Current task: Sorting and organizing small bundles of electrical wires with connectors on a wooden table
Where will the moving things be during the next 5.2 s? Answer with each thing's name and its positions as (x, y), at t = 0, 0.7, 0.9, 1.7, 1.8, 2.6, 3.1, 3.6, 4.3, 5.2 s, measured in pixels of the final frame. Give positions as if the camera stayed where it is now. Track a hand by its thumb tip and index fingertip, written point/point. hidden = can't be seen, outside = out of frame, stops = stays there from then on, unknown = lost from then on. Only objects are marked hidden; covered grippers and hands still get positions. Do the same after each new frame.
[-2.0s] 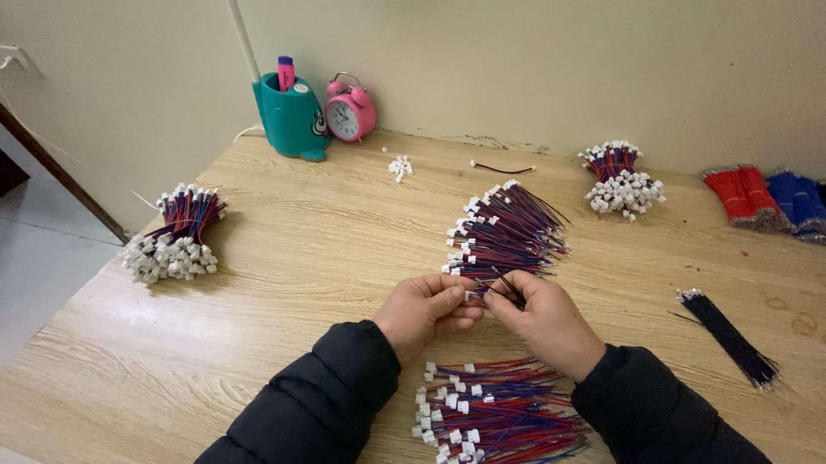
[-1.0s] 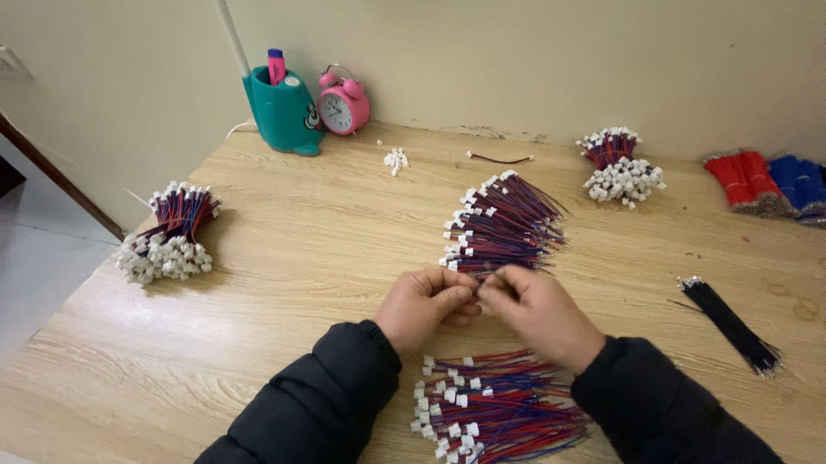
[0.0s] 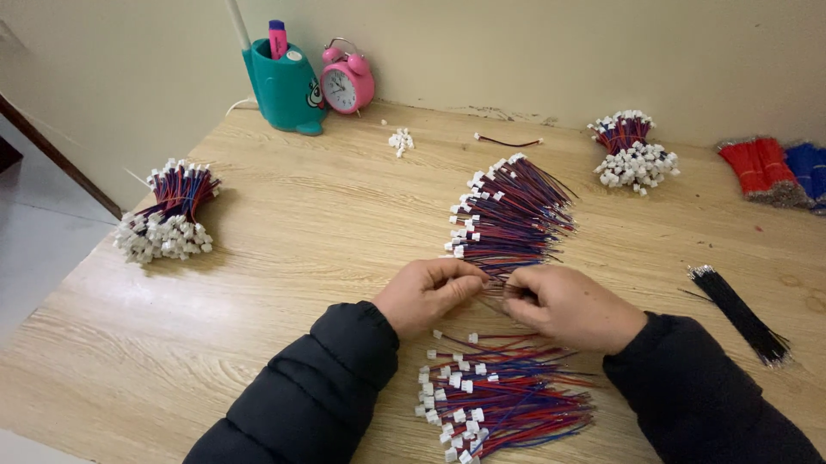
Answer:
red and blue wires with white connector: (494, 296) (493, 294) (491, 292) (479, 274) (480, 274) (481, 273) (480, 274) (480, 273) (475, 275) (480, 267)
few thin black wires: (506, 289) (510, 279) (515, 272) (512, 265) (512, 265) (513, 265) (512, 264) (510, 267) (506, 265) (497, 268)
left hand: (475, 279)/(483, 274) (476, 279)/(479, 273) (473, 274)/(476, 271) (464, 254)/(468, 269) (463, 254)/(470, 269) (467, 254)/(474, 270) (466, 254)/(475, 270) (466, 255)/(471, 270) (459, 252)/(472, 269) (474, 262)/(475, 278)
right hand: (504, 306)/(514, 306) (504, 284)/(498, 290) (500, 278)/(494, 279) (489, 275)/(493, 276) (488, 276)/(493, 277) (489, 278)/(495, 280) (492, 276)/(495, 279) (492, 277)/(496, 282) (486, 274)/(490, 280) (485, 278)/(489, 285)

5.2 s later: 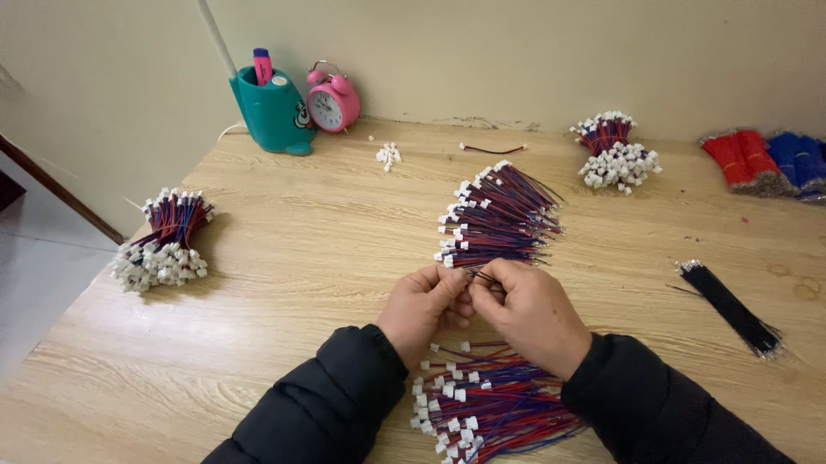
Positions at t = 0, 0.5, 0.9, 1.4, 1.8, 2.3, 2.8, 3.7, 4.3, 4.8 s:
red and blue wires with white connector: (470, 277) (477, 289) (483, 289) hidden hidden hidden hidden hidden hidden hidden
red and blue wires with white connector: hidden hidden (484, 313) (497, 311) (498, 316) (496, 309) (488, 300) (476, 284) stops
few thin black wires: (485, 277) (485, 317) (492, 300) (490, 274) (483, 287) (482, 282) (496, 273) (508, 282) (504, 284) (498, 282)
left hand: (464, 272)/(466, 288) (448, 262)/(448, 262) (460, 290)/(469, 272) (466, 285)/(468, 278) (469, 287)/(471, 280) (467, 283)/(470, 277) (465, 281)/(469, 278) (458, 276)/(466, 271) (461, 279)/(468, 276) (465, 279)/(468, 275)
right hand: (474, 287)/(479, 294) (482, 328)/(487, 320) (489, 321)/(504, 315) (491, 279)/(490, 294) (487, 292)/(485, 307) (484, 283)/(479, 292) (485, 281)/(480, 278) (484, 286)/(482, 287) (483, 287)/(486, 283) (482, 280)/(479, 284)

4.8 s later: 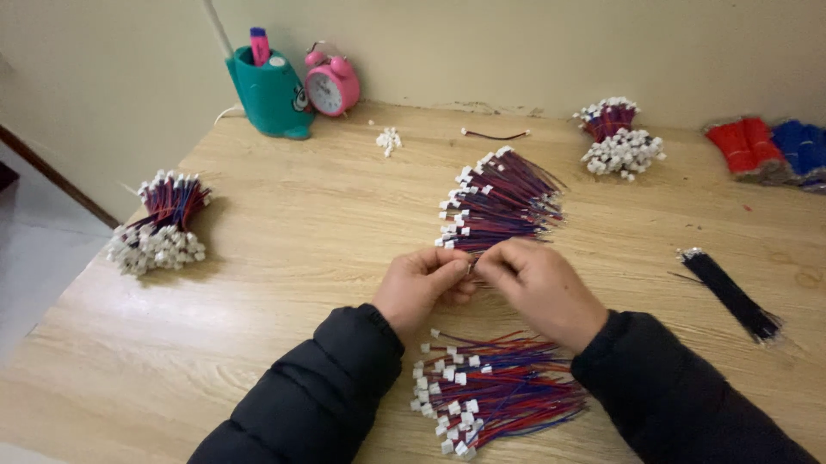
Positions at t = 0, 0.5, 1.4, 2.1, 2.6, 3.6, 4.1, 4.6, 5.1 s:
red and blue wires with white connector: hidden (457, 335) (481, 279) (475, 273) (476, 273) (475, 269) (469, 267) (479, 284) (481, 283)
few thin black wires: (499, 267) (463, 318) (484, 267) hidden hidden hidden hidden hidden hidden
left hand: (466, 265)/(469, 261) (452, 259)/(457, 252) (460, 266)/(466, 262) (460, 264)/(467, 262) (461, 265)/(468, 264) (464, 264)/(469, 262) (472, 274)/(473, 269) (449, 254)/(444, 238) (443, 259)/(446, 248)
right hand: (484, 264)/(481, 269) (463, 334)/(481, 330) (483, 269)/(479, 267) (487, 272)/(486, 272) (487, 273)/(484, 276) (483, 273)/(486, 276) (473, 270)/(473, 273) (667, 285)/(725, 259) (712, 281)/(720, 291)

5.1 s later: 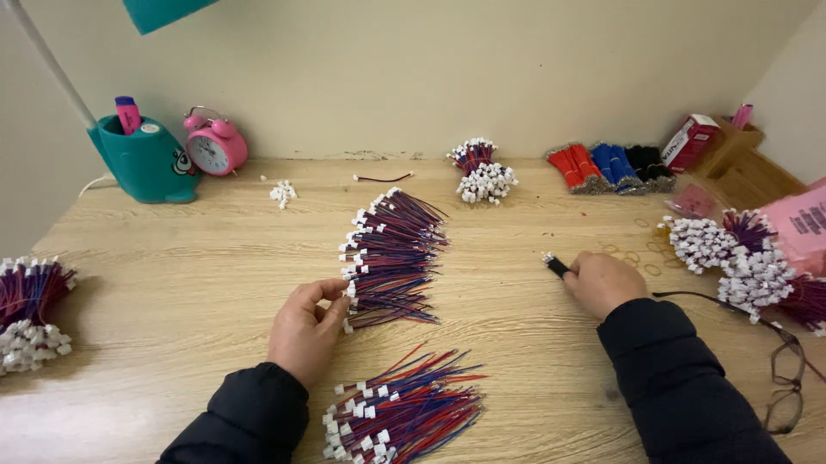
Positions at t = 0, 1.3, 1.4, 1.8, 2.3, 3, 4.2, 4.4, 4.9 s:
red and blue wires with white connector: hidden (380, 373) (383, 370) (389, 327) (395, 328) (389, 322) (383, 316) (376, 313) (375, 312)
small bunch of black wires: (559, 267) (366, 332) (354, 320) (368, 284) (386, 303) (383, 303) (395, 290) stops
left hand: (344, 300)/(347, 290) (349, 379)/(348, 371) (354, 373)/(353, 363) (349, 330)/(352, 319) (366, 312)/(367, 311) (360, 307)/(361, 309) (362, 308)/(366, 305) stops
right hand: (568, 276)/(576, 282) (374, 334)/(372, 334) (362, 324)/(363, 323) (378, 289)/(377, 292) (378, 305)/(370, 309) (386, 308)/(372, 308) (382, 303)/(378, 303) stops

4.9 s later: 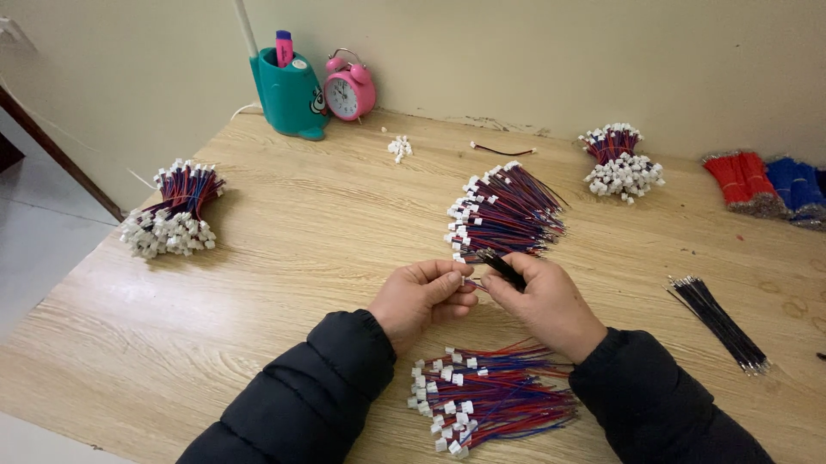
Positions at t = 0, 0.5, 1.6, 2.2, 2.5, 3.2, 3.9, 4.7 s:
red and blue wires with white connector: hidden hidden hidden (470, 330) (481, 308) (501, 317) (496, 303) (480, 284)
small bunch of black wires: (503, 269) (501, 269) (526, 233) (486, 320) (503, 301) (498, 282) (507, 271) (509, 268)
left hand: (459, 276)/(469, 271) (460, 277)/(470, 271) (449, 270)/(455, 264) (457, 284)/(461, 270) (469, 293)/(480, 287) (470, 284)/(475, 278) (467, 279)/(472, 281) (461, 275)/(470, 276)
right hand: (486, 279)/(485, 279) (483, 280)/(485, 280) (529, 247)/(516, 246) (484, 337)/(491, 332) (501, 314)/(493, 310) (479, 285)/(474, 294) (488, 272)/(485, 282) (489, 276)/(488, 277)

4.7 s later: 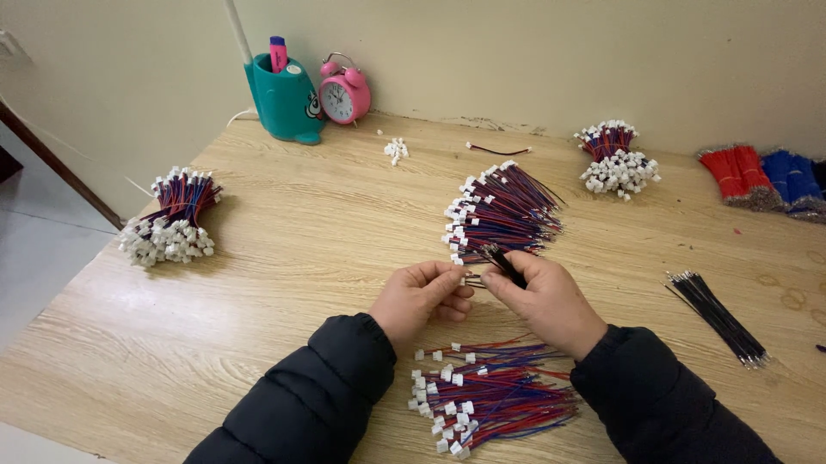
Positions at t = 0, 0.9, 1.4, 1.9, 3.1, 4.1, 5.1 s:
red and blue wires with white connector: (478, 284) (474, 284) (473, 283) (479, 285) (489, 270) hidden hidden
red and blue wires with white connector: hidden hidden hidden hidden (476, 298) (497, 314) (474, 285)
small bunch of black wires: (506, 267) (500, 272) (496, 273) (484, 258) (493, 292) (500, 275) (501, 273)
left hand: (459, 275)/(468, 276) (458, 273)/(469, 278) (457, 273)/(470, 276) (458, 275)/(465, 279) (466, 300)/(470, 294) (461, 282)/(465, 281) (453, 275)/(460, 272)
right hand: (487, 275)/(485, 276) (483, 283)/(485, 284) (484, 284)/(481, 285) (487, 274)/(476, 279) (476, 298)/(477, 306) (476, 277)/(475, 283) (480, 278)/(477, 278)

